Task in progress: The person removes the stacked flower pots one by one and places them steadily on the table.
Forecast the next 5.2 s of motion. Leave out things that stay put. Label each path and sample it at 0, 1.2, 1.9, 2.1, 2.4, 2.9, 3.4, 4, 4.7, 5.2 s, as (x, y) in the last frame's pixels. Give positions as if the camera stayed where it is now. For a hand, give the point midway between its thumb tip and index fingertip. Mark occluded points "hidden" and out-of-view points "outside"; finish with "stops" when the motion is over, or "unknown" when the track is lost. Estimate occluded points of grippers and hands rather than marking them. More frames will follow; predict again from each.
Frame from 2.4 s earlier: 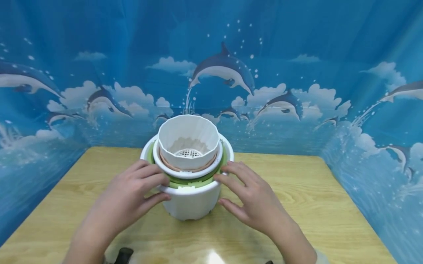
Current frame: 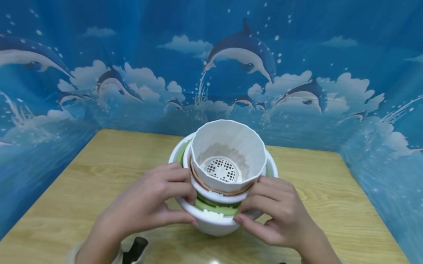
small white faceted flower pot: (227, 156) (229, 156) (239, 153) (245, 151) (251, 149) (261, 146) (288, 132) (308, 127) (303, 143) (300, 159)
peach faceted flower pot: (219, 191) (226, 165) stops
large white pot with nested green pots: (221, 198) (219, 195) (223, 189) stops
right hand: (238, 214) (244, 184) (256, 190) (259, 191) (262, 193) (272, 190) (289, 173) (299, 151) (297, 149) (292, 162)

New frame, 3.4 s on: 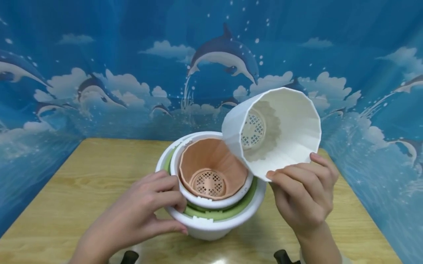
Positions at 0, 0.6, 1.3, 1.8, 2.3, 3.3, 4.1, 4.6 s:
small white faceted flower pot: hidden (295, 131) (286, 142) (287, 158) (296, 157) (315, 153) (321, 148) (318, 149)
right hand: (273, 173) (283, 151) (283, 148) (279, 161) (288, 160) (296, 156) (299, 158) (284, 154)

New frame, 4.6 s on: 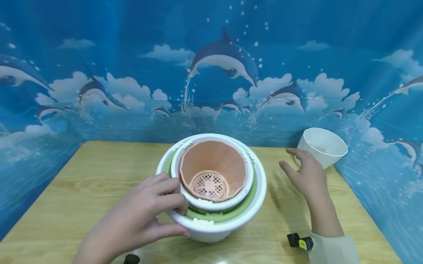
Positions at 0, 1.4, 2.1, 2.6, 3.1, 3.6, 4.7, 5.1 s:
peach faceted flower pot: (213, 172) (213, 172) (213, 171) (213, 172) (213, 172) (212, 171) (219, 165) (221, 164)
right hand: (284, 156) (229, 197) (227, 200) (226, 201) (226, 202) (224, 202) (233, 193) (236, 195)

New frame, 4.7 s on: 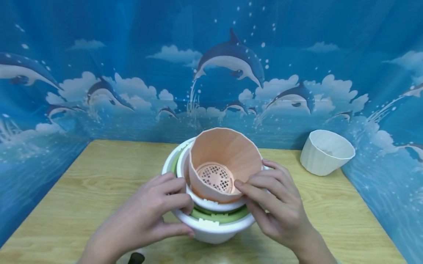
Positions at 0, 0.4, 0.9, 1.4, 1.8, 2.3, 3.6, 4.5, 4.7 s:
peach faceted flower pot: (225, 166) (227, 164) (229, 162) (231, 160) (238, 154) (244, 151) (259, 141) (281, 128) (283, 128)
right hand: (239, 194) (242, 196) (251, 197) (256, 195) (264, 194) (270, 191) (283, 181) (299, 168) (298, 165)

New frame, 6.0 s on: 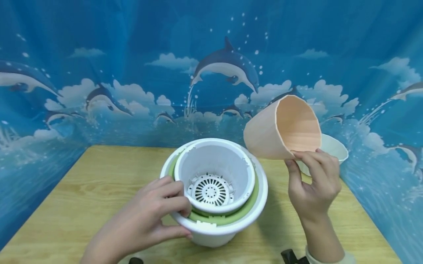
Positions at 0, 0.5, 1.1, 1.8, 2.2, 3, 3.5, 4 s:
peach faceted flower pot: (283, 130) (282, 132) (281, 141) (280, 154) stops
right hand: (292, 155) (290, 151) (289, 151) (284, 158) (283, 161) (282, 160) (267, 159) (236, 197)

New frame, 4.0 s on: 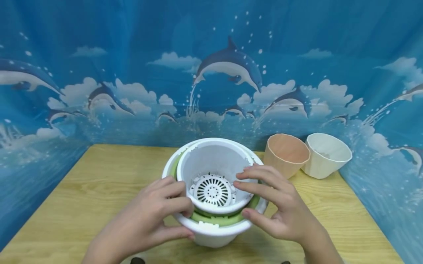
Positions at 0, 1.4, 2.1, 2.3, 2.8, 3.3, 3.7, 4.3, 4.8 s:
medium white round-rimmed flower pot: (217, 177) (216, 173) (223, 171) (222, 172) (222, 171) (224, 168) (231, 160) (248, 145) (277, 127)
right hand: (239, 198) (235, 200) (242, 201) (241, 205) (242, 202) (246, 196) (257, 195) (280, 184) (299, 171)

